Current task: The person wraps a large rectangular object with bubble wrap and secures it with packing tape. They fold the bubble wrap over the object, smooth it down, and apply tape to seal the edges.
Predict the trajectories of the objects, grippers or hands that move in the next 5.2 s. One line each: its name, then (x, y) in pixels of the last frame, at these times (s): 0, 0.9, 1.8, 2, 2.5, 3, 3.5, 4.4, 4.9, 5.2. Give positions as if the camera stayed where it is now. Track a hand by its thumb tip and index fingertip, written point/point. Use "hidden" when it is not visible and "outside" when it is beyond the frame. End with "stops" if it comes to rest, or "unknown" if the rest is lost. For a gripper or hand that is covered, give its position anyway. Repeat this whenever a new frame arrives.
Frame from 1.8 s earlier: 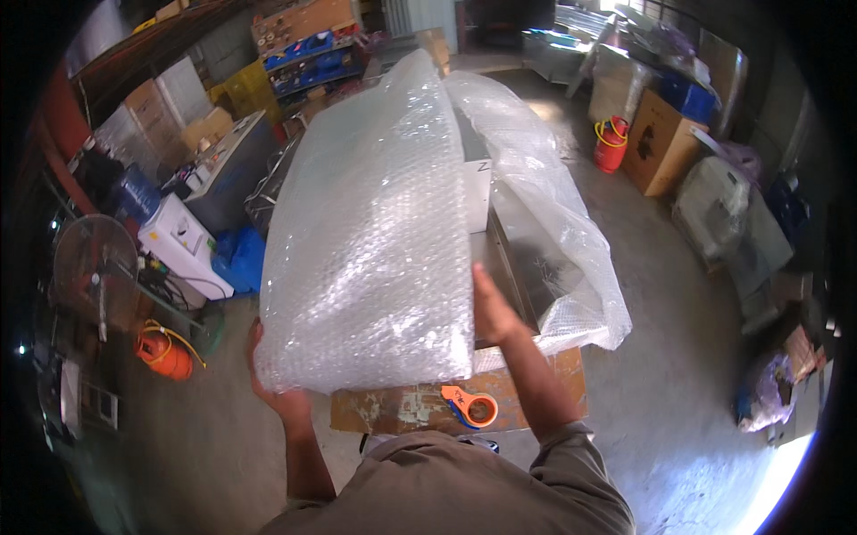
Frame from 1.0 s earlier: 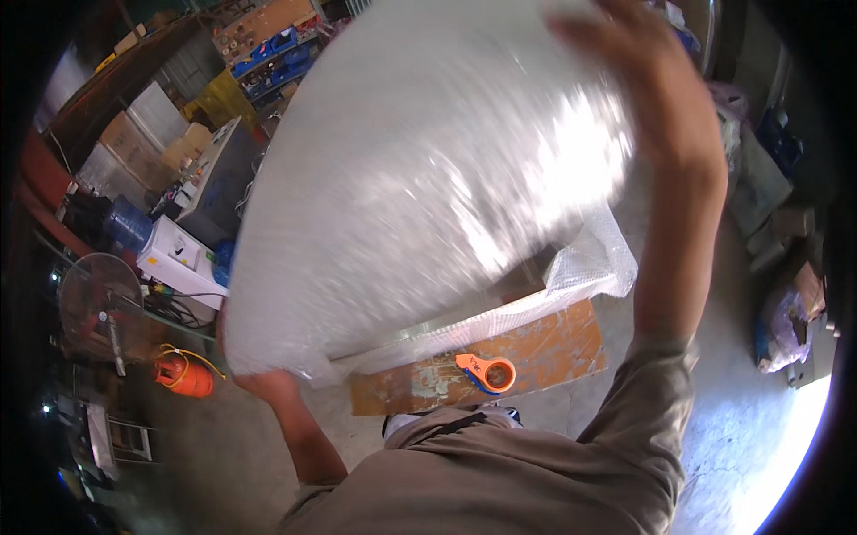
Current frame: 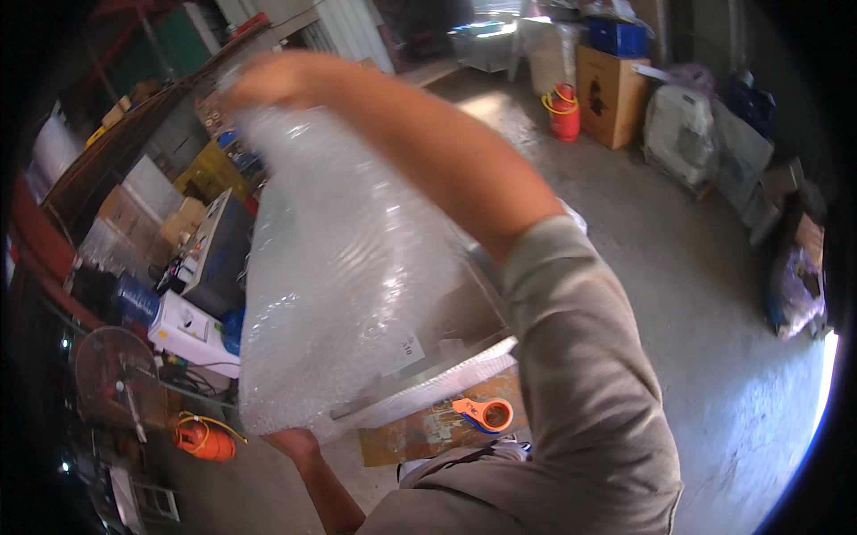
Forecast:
clear bubble wrap sheet: (341, 267) (383, 275) (348, 291) (350, 295) (367, 289) (396, 289) (401, 300) (407, 272) (412, 298) (403, 301)
left hand: (257, 407)/(257, 387) (318, 422)/(300, 398) (353, 414)/(347, 402) (350, 405)/(345, 394) (341, 404)/(338, 401) (327, 411)/(327, 408) (335, 424)/(337, 427) (359, 424)/(357, 429) stops
right hand: (227, 115)/(243, 99) (548, 162)/(556, 154) (386, 391)/(389, 389) (353, 428)/(355, 417) (359, 430)/(350, 413) (553, 323)/(554, 327) (563, 320)/(578, 314) (597, 307)/(597, 304) (584, 317)/(583, 315) (574, 336)/(584, 338)

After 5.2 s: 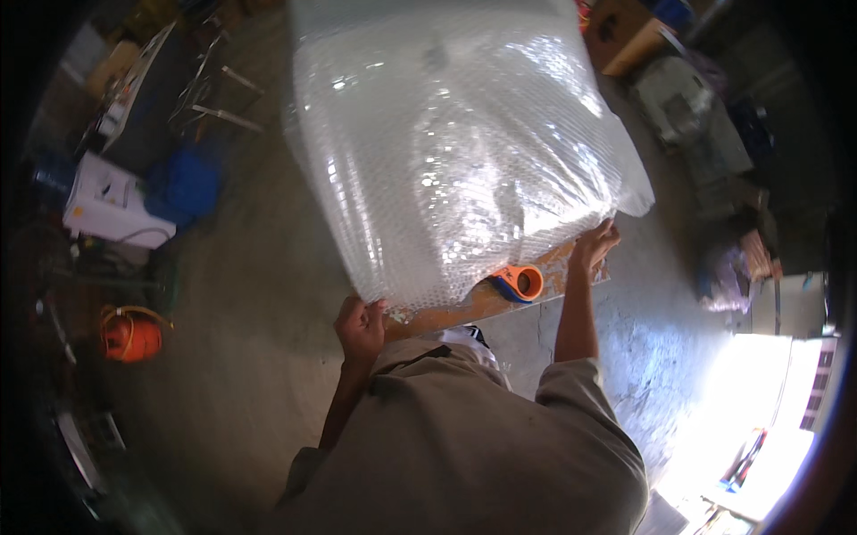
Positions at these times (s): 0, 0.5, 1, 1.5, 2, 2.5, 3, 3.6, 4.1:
clear bubble wrap sheet: (449, 140) (456, 119) (441, 95) (377, 57) (381, 36) outside outside outside outside
left hand: (378, 301)/(372, 304) (381, 302)/(367, 316) (321, 318)/(327, 312) (197, 250)/(202, 247) (207, 67)/(217, 73) outside outside outside outside
right hand: (608, 221)/(608, 226) (543, 273)/(550, 272) (593, 192)/(597, 188) outside outside outside outside outside (510, 0)/(578, 34)

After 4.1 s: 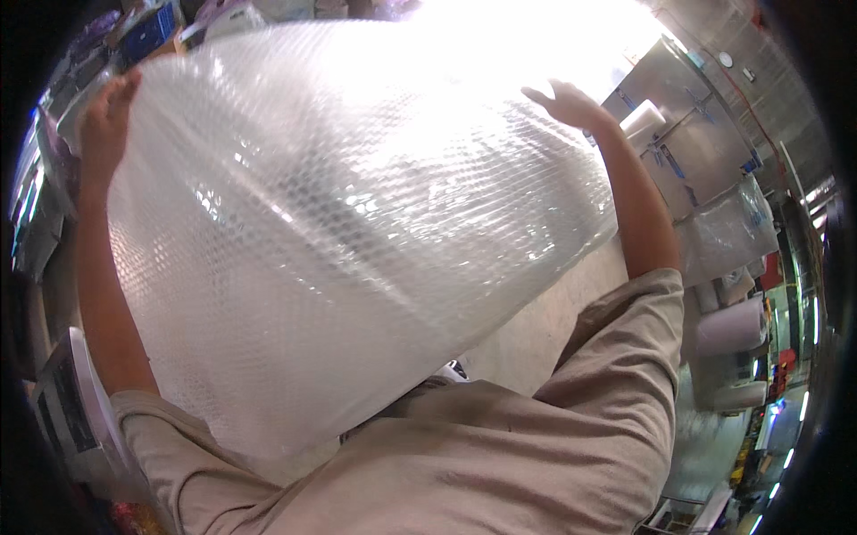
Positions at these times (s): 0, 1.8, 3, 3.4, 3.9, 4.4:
clear bubble wrap sheet: (348, 221) (467, 231) (489, 250) (492, 210) (512, 181) (512, 183)
left hand: (137, 80)/(128, 87) (164, 2)/(127, 29) (511, 176)/(468, 135) (487, 164)/(442, 142) (482, 162)/(427, 146) (544, 160)/(522, 154)
right hand: (521, 93)/(545, 74) (654, 81)/(648, 67) (536, 198)/(520, 154) (614, 218)/(620, 206) (551, 139)/(543, 145) (482, 122)/(469, 106)

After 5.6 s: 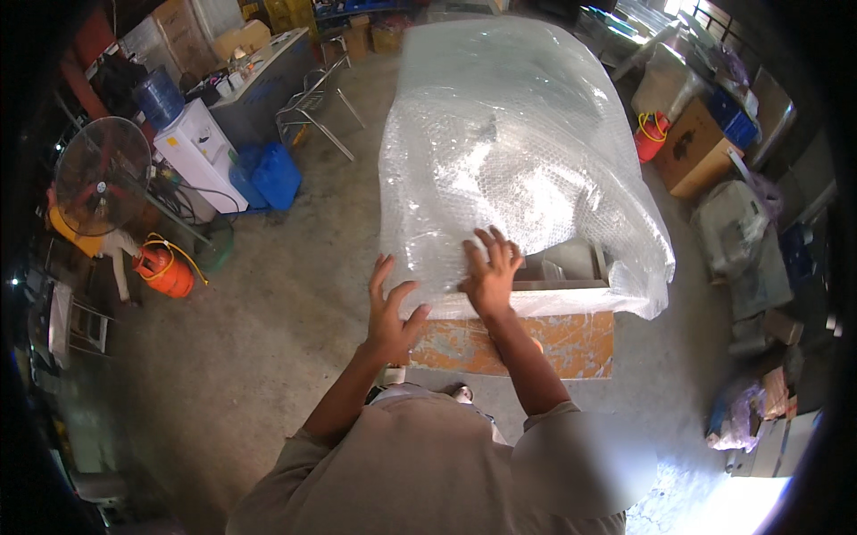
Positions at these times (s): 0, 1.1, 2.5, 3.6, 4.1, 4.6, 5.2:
clear bubble wrap sheet: (516, 174) (502, 190) (513, 187) (501, 202) (496, 213) (498, 197) (518, 190)
left hand: (416, 299)/(412, 283) (391, 274)/(401, 265) (378, 291)/(378, 296) (370, 305)/(374, 312) (365, 313)/(365, 320) (365, 307)/(342, 285) (576, 303)/(600, 282)
right hand: (468, 269)/(467, 243) (423, 337)/(440, 321) (619, 255)/(617, 261) (641, 290)/(642, 289) (631, 304)/(637, 307) (629, 301)/(636, 303) (619, 300)/(627, 299)

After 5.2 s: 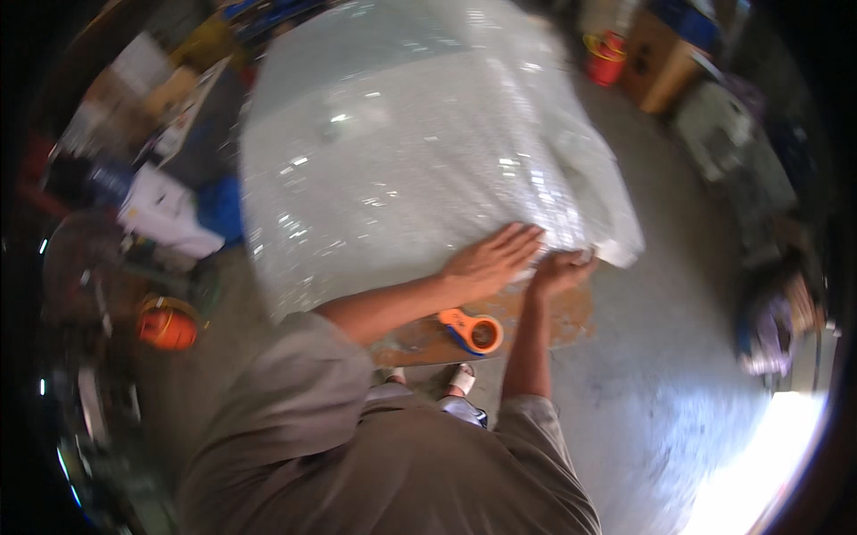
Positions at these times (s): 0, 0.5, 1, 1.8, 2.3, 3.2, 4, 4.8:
clear bubble wrap sheet: (422, 160) (395, 158) (427, 134) (416, 163) (415, 153) (451, 159) (467, 166) (463, 160)
orange and blue tape dispenser: (473, 332) (473, 332) (485, 309) (514, 248) (512, 258) (504, 299) (497, 313) (492, 302)
left hand: (515, 271)/(538, 240) (520, 253)/(542, 229) (560, 248)/(581, 221) (516, 290)/(546, 276) (501, 311)/(529, 299) (474, 342)/(480, 327) (461, 278)/(495, 232) (464, 292)/(499, 280)
right hand: (578, 252)/(590, 248) (568, 263)/(586, 260) (464, 335)/(469, 322) (526, 228)/(525, 255) (519, 241)/(525, 269) (506, 305)/(507, 305) (496, 320)/(500, 311) (491, 306)/(493, 300)

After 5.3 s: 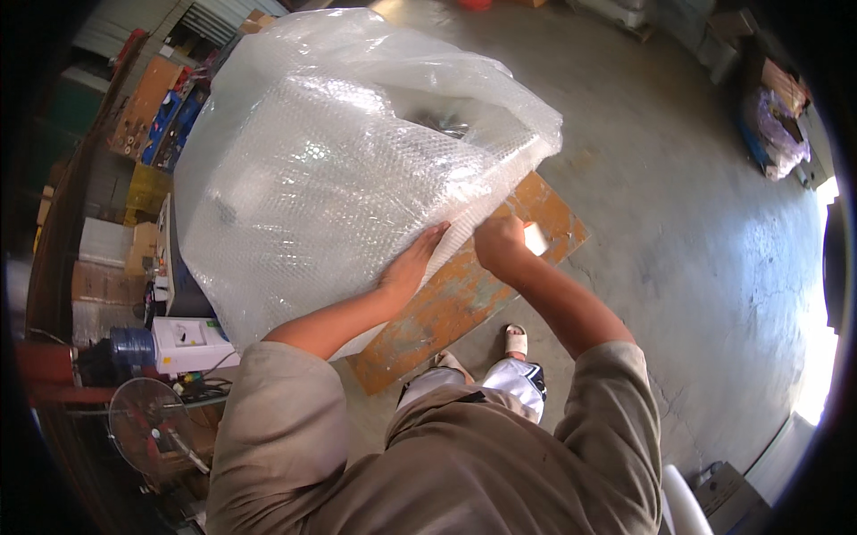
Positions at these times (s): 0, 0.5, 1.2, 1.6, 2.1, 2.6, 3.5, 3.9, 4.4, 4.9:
clear bubble wrap sheet: (341, 174) (327, 207) (320, 200) (309, 202) (305, 217) (301, 208) (311, 210) (322, 204) (336, 216) (335, 208)
orange and blue tape dispenser: (525, 237) (528, 347) (418, 337) (429, 358) (410, 344) (420, 339) (420, 339) (420, 339) (420, 339) (431, 337)
left hand: (420, 263)/(440, 234) (467, 302)/(464, 277) (304, 357)/(307, 353) (307, 362)/(310, 358) (291, 375)/(300, 369) (291, 360)/(303, 341) (304, 354)/(316, 351) (314, 359)/(314, 359) (326, 361)/(336, 366) (331, 359)/(339, 363)
right hand: (479, 255)/(491, 246) (532, 344)/(532, 356) (413, 345)/(424, 345) (422, 367)/(437, 366) (411, 354)/(413, 337) (337, 305)/(334, 294) (342, 364)/(340, 360) (333, 360)/(333, 357) (353, 358)/(364, 359) (439, 359)/(446, 341)

